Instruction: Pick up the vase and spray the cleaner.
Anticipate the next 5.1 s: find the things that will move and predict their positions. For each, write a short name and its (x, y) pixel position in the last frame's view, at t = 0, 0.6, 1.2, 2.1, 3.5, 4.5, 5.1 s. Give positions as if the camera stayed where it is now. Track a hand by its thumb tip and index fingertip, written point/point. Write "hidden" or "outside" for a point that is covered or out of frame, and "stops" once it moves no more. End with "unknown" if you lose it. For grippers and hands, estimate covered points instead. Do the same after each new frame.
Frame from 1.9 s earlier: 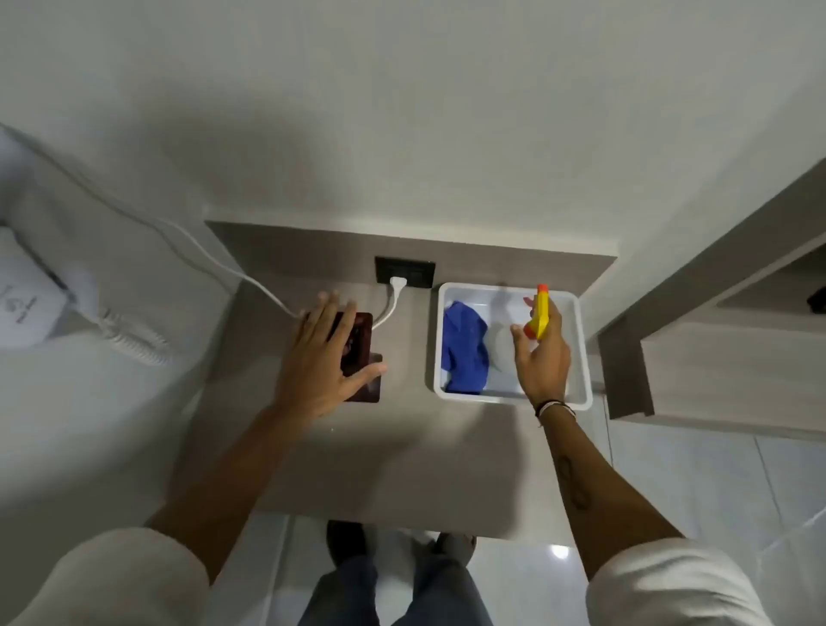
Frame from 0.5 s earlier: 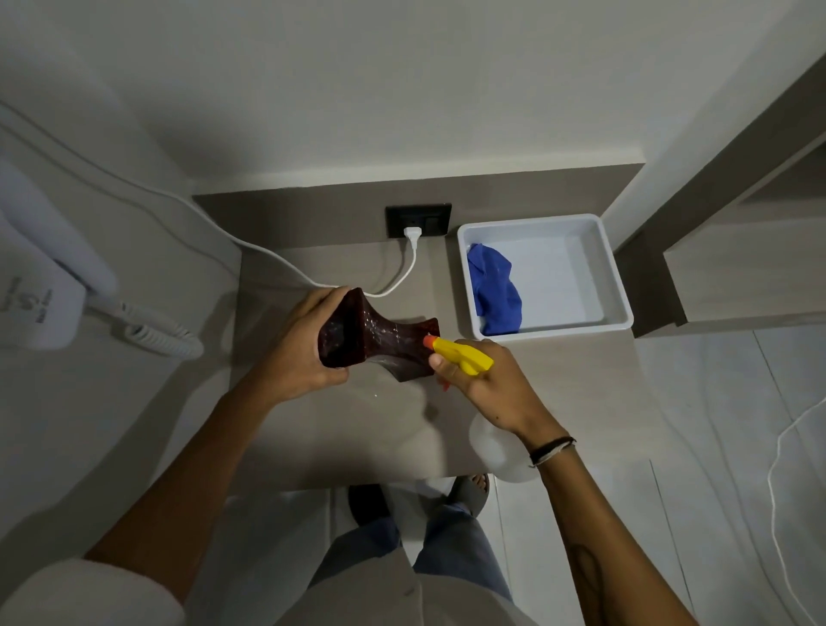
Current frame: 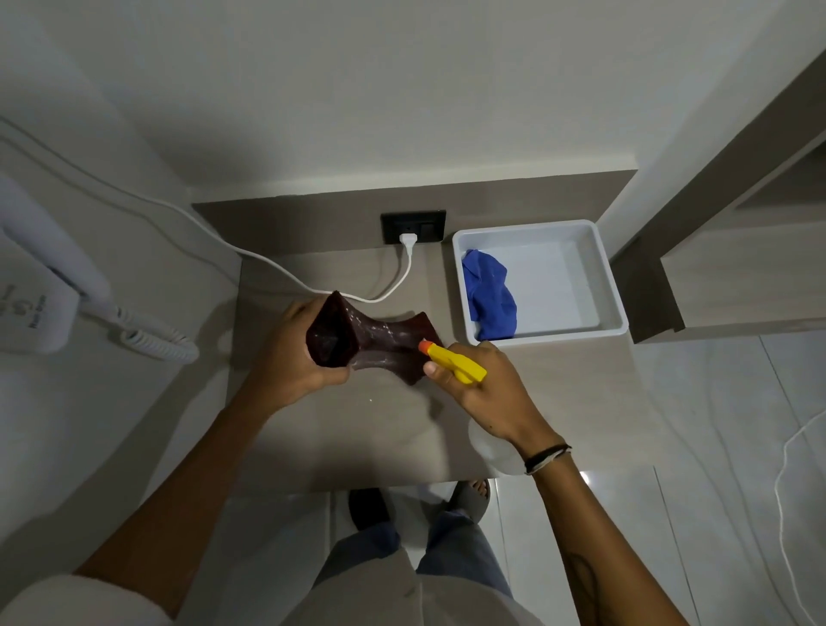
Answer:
dark red glossy vase: (374, 341) (374, 362) (373, 355) (372, 355) (375, 340) (385, 336) (392, 339)
spray bottle with yellow trigger head: (484, 409) (470, 420) (472, 429) (471, 428) (453, 425) (569, 301) (544, 263)
left hand: (351, 374)/(338, 303) (357, 360)/(336, 314) (341, 343)/(324, 346) (346, 359)/(331, 342) (355, 345)/(340, 344) (390, 375)/(362, 303) (395, 381)/(367, 305)
right hand: (428, 360)/(446, 384) (419, 386)/(438, 406) (413, 398)/(426, 409) (413, 393)/(436, 410) (388, 399)/(405, 402) (561, 265)/(581, 243) (536, 238)/(553, 225)

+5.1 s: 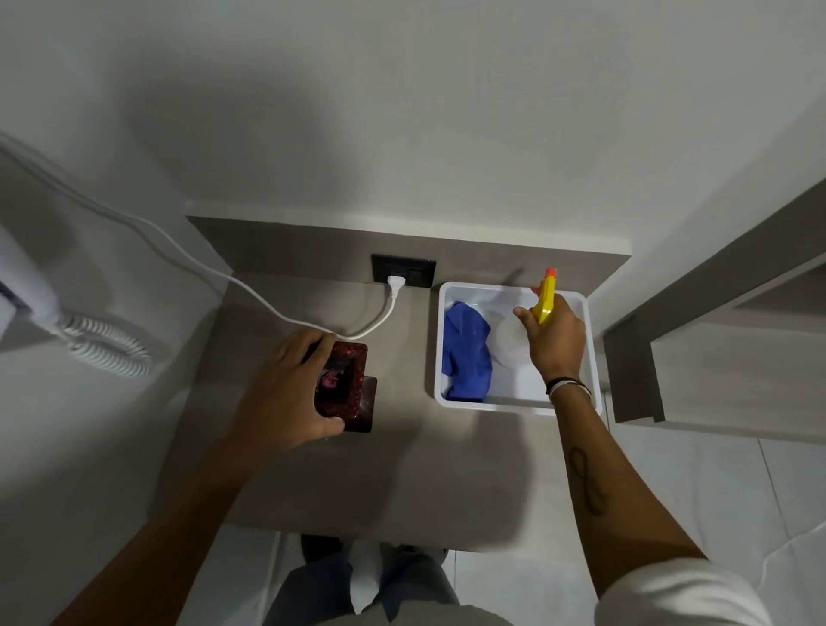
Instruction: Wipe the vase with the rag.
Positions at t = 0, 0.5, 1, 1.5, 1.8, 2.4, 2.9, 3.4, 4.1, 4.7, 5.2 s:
dark red glossy vase: (347, 388) (347, 387) (343, 385) (311, 402) (314, 413) (301, 417) (296, 419) (329, 425) (321, 424) (324, 424) (331, 420)
blue rag: (466, 351) (466, 351) (461, 340) (452, 351) (343, 428) (318, 420) (369, 413) (406, 461) (325, 431) (333, 418) (400, 476)
left hand: (342, 431)/(333, 347) (341, 428)/(333, 345) (342, 421)/(334, 339) (291, 433)/(282, 357) (294, 456)/(285, 377) (272, 466)/(267, 384) (271, 461)/(262, 381) (282, 421)/(269, 365) (285, 463)/(287, 390) (294, 470)/(294, 395) (290, 442)/(284, 391)
right hand: (518, 306)/(539, 295) (453, 343)/(464, 302) (445, 364)/(451, 315) (469, 371)/(472, 317) (365, 454)/(357, 398) (346, 465)/(320, 402) (376, 463)/(373, 397) (417, 451)/(429, 415) (341, 485)/(326, 414) (328, 468)/(335, 405) (416, 465)/(420, 425)

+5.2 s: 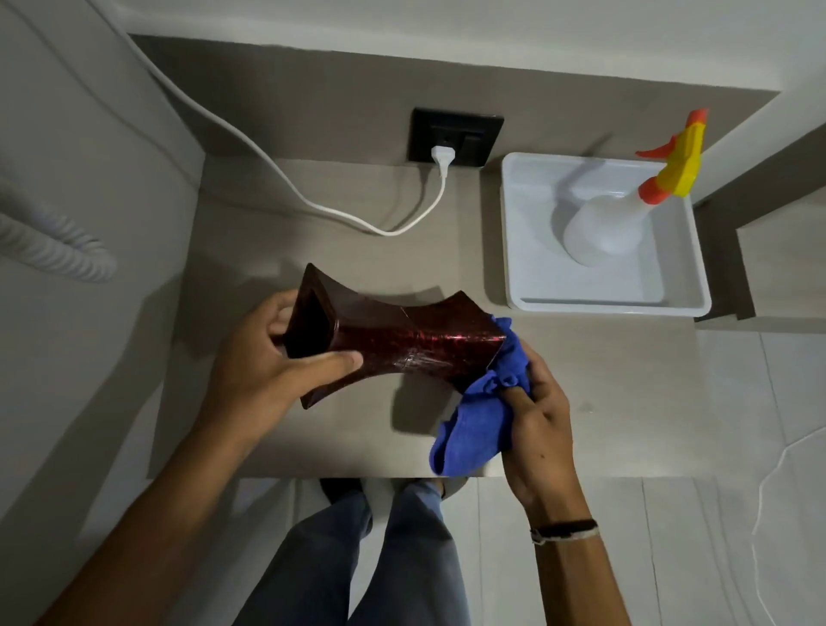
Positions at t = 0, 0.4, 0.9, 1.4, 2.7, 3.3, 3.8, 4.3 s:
dark red glossy vase: (394, 337) (403, 337) (400, 348) (404, 352) (400, 359) (404, 363) (408, 301) (424, 285)
blue rag: (485, 403) (495, 380) (474, 338) (432, 336) (458, 352) (396, 355) (563, 368) (569, 227)
left hand: (354, 368)/(326, 300) (388, 410)/(372, 286) (370, 413)/(353, 311) (382, 414)/(349, 302) (378, 414)/(357, 308) (368, 425)/(341, 321) (402, 358)/(379, 247) (417, 354)/(396, 233)
right hand: (502, 387)/(504, 337) (515, 368)/(516, 323) (482, 408)/(478, 335) (439, 401)/(442, 327) (448, 405)/(473, 322) (407, 415)/(413, 341) (571, 397)/(586, 335) (586, 242)/(589, 184)

